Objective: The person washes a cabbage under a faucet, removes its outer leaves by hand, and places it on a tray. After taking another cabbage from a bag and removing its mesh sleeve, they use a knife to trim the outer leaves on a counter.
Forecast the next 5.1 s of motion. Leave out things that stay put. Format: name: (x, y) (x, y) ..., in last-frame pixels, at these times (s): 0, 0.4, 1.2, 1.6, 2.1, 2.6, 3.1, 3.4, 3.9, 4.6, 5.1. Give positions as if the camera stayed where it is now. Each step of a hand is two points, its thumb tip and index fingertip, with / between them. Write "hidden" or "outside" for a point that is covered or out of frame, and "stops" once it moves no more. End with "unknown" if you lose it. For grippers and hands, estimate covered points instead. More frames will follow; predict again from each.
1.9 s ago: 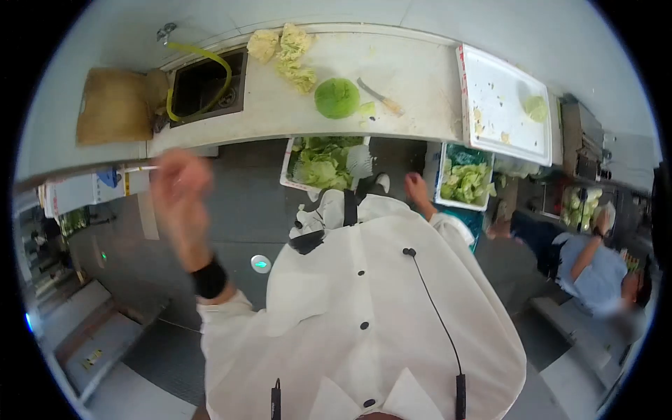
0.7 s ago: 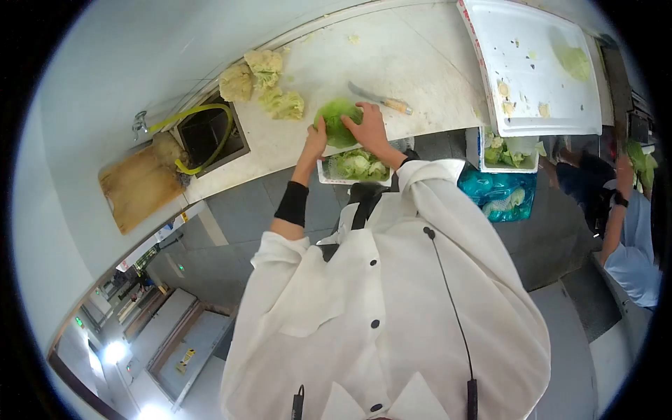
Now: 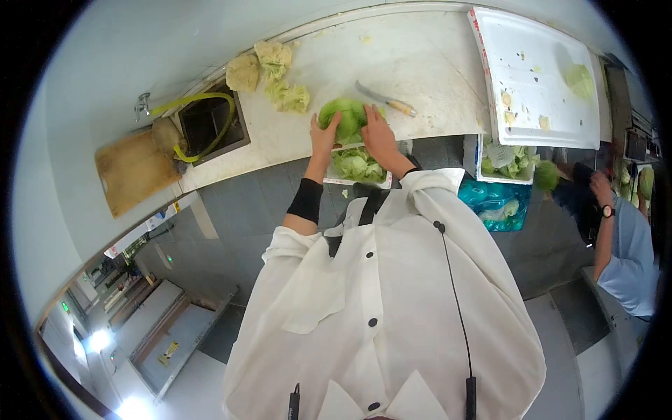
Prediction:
green cabbage: (343, 120) (342, 123) (324, 121) (325, 132) (319, 143) (321, 143) (320, 141) (312, 143) (297, 136) (308, 142) (311, 140)
dark green cabbage leaf: hidden (361, 119) (356, 183) hidden hidden hidden hidden hidden hidden hidden hidden
large green cabbage leaf: hidden hidden hidden hidden hidden hidden hidden (343, 135) (348, 171) hidden hidden
left hand: (341, 111)/(320, 110) (347, 116)/(318, 106) (322, 111)/(311, 95) (331, 143)/(322, 118) (321, 159)/(308, 130) (331, 153)/(303, 130) (322, 153)/(311, 126) (306, 148)/(298, 126) (309, 139)/(278, 120) (311, 160)/(299, 127) (319, 146)/(294, 128)
right hand: (362, 126)/(367, 102) (366, 130)/(368, 106) (356, 185)/(368, 175) (325, 141)/(340, 112) (335, 148)/(335, 127) (341, 145)/(342, 137) (326, 130)/(338, 116) (348, 129)/(355, 123) (361, 168)/(367, 163) (319, 140)/(318, 120) (327, 128)/(332, 125)

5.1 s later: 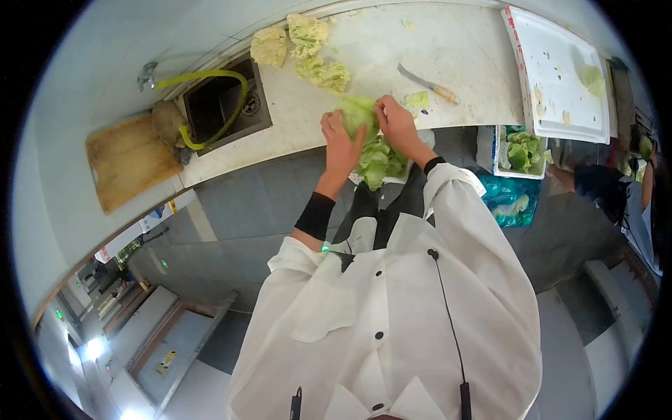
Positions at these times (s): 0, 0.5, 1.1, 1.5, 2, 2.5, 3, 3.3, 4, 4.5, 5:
green cabbage: (358, 119) (360, 116) (355, 120) (351, 120) (340, 116) (348, 112) (341, 117) (329, 119) (343, 119) (341, 123) (330, 120)
light green cabbage leaf: hidden hidden hidden hidden hidden hidden (367, 99) (390, 116) hidden hidden hidden
left hand: (365, 126)/(337, 104) (362, 124)/(343, 102) (353, 122)/(338, 98) (352, 122)/(333, 102) (337, 107)/(316, 94) (355, 131)/(333, 99) (351, 130)/(322, 100) (332, 114)/(307, 103) (342, 119)/(326, 102) (336, 117)/(324, 101) (317, 111)/(314, 100)
right hand: (375, 107)/(382, 103) (369, 114)/(384, 117) (386, 123)/(392, 123) (359, 133)/(371, 133) (389, 128)/(394, 130) (351, 110)/(366, 93) (372, 98)/(377, 97) (389, 119)/(397, 116) (350, 121)/(363, 104) (361, 122)/(366, 108) (355, 110)/(354, 111)

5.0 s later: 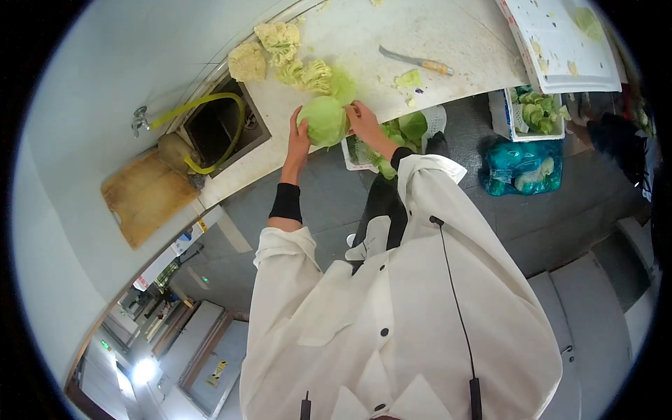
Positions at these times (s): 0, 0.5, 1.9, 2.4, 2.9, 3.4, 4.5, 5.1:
green cabbage: (323, 121) (348, 122) (340, 124) (337, 121) (324, 130) (325, 128) (373, 100) (365, 98)
curved knife with wooden handle: (417, 62) (417, 62) (417, 62) (417, 62) (417, 62) (417, 62) (415, 64) (383, 76)
light green cabbage leaf: (342, 87) (367, 90) (353, 89) (356, 99) (384, 131) hidden hidden hidden
left hand: (306, 115)/(302, 105) (348, 113)/(326, 103) (331, 118)/(310, 109) (349, 118)/(310, 111) (326, 128)/(299, 117) (327, 123)/(301, 113) (376, 101)/(338, 85) (381, 115)/(339, 81)
right hand: (346, 104)/(347, 105) (365, 114)/(370, 106) (356, 107)/(363, 107) (362, 108)/(364, 101) (386, 138)/(385, 121) (366, 138)/(367, 122) (431, 71)/(432, 54) (396, 90)/(398, 82)

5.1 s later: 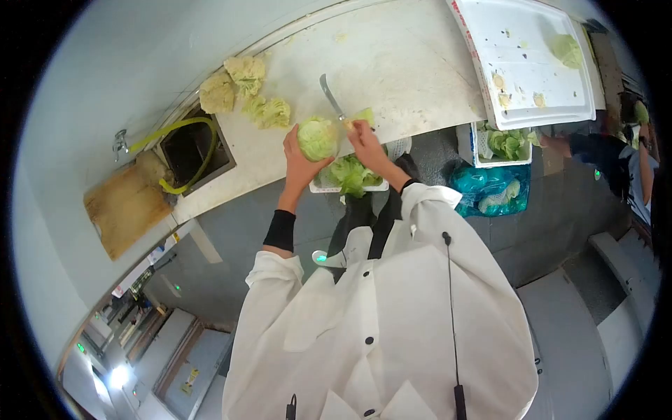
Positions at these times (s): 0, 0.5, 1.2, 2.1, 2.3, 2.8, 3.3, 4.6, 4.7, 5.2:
green cabbage: (317, 139) (309, 153) (320, 154) (319, 154) (321, 154) (316, 152) (313, 150) (311, 146) (314, 146) (305, 147)
curved knife with wooden handle: (339, 112) (335, 132) (340, 158) (339, 156) (341, 157) (336, 150) (341, 156) (334, 144) (336, 146) (329, 140)
left hand: (331, 154)/(294, 121) (321, 165)/(292, 133) (335, 167)/(303, 135) (333, 167)/(304, 132) (336, 167)/(306, 133) (329, 158)/(299, 127) (328, 154)/(298, 125) (323, 138)/(310, 124) (329, 141)/(308, 121) (311, 137)/(299, 124)
right hand: (347, 130)/(351, 121) (340, 144)/(336, 141) (347, 173)/(355, 172) (344, 174)/(354, 171) (347, 174)/(355, 173) (346, 162)/(350, 165) (353, 174)/(359, 174) (345, 157)/(347, 160) (346, 159)/(348, 162) (344, 151)/(346, 152)

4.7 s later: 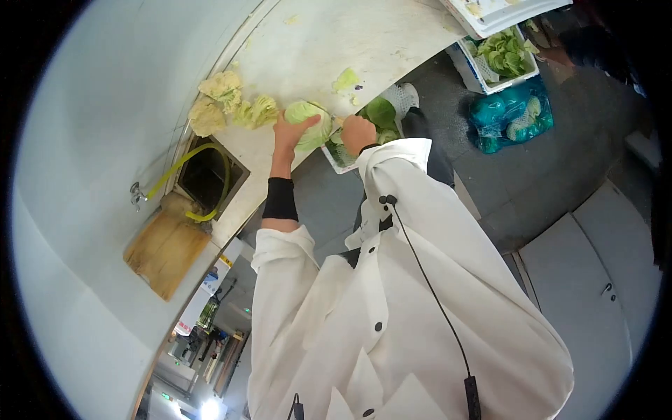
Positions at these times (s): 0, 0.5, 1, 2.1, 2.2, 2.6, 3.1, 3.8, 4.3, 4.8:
green cabbage: (308, 125) (301, 129) (313, 128) (298, 131) (296, 133) (299, 133) (297, 141) (295, 117) (302, 114) (310, 120)
curved knife with wooden handle: (333, 118) (324, 115) (336, 115) (344, 110) (352, 96) (351, 48) stops
small cabbage leaf scrap: (346, 80) (346, 80) (346, 80) (346, 80) (346, 80) (346, 80) (346, 80) (350, 80) (346, 121) hidden
left hand: (318, 113)/(294, 105) (300, 117)/(288, 111) (330, 125)/(287, 116) (294, 124)/(283, 120) (292, 130)/(280, 125) (305, 136)/(273, 129) (313, 142)/(271, 141) (311, 116)/(268, 112) (322, 121)/(279, 103) (329, 143)/(288, 106)
right hand: (347, 126)/(350, 128) (341, 119)/(344, 119) (349, 120)/(352, 120) (355, 119)/(364, 117) (361, 107)/(372, 108) (369, 62)/(369, 48) (332, 110)/(315, 103) (353, 87)/(345, 70) (358, 113)/(349, 104) (338, 118)/(333, 100)

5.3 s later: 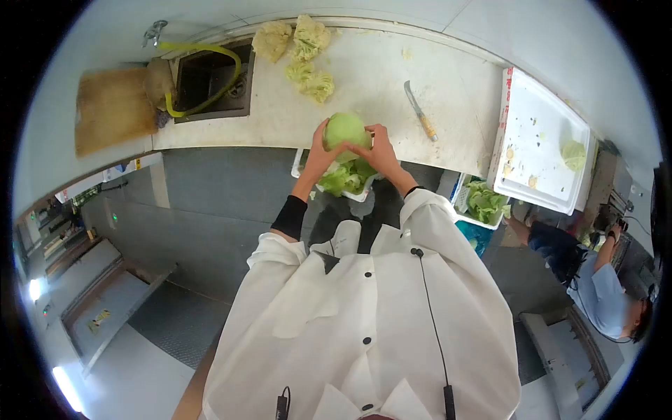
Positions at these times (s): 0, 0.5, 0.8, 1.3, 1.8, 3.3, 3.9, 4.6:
green cabbage: (346, 135) (347, 142) (352, 156) (359, 135) (357, 134) (367, 134) (364, 134) (351, 128)
left hand: (347, 142)/(328, 117) (350, 155)/(329, 126) (356, 160)/(335, 130) (340, 127)/(342, 110) (352, 140)/(343, 120) (369, 131)/(352, 112) (368, 140)/(352, 115) (350, 117)/(336, 105)
right hand: (349, 145)/(367, 125) (362, 150)/(372, 133) (351, 148)/(371, 128) (358, 150)/(382, 119) (366, 141)/(377, 125) (376, 145)/(386, 149) (379, 154)/(385, 155) (390, 148)/(394, 146)

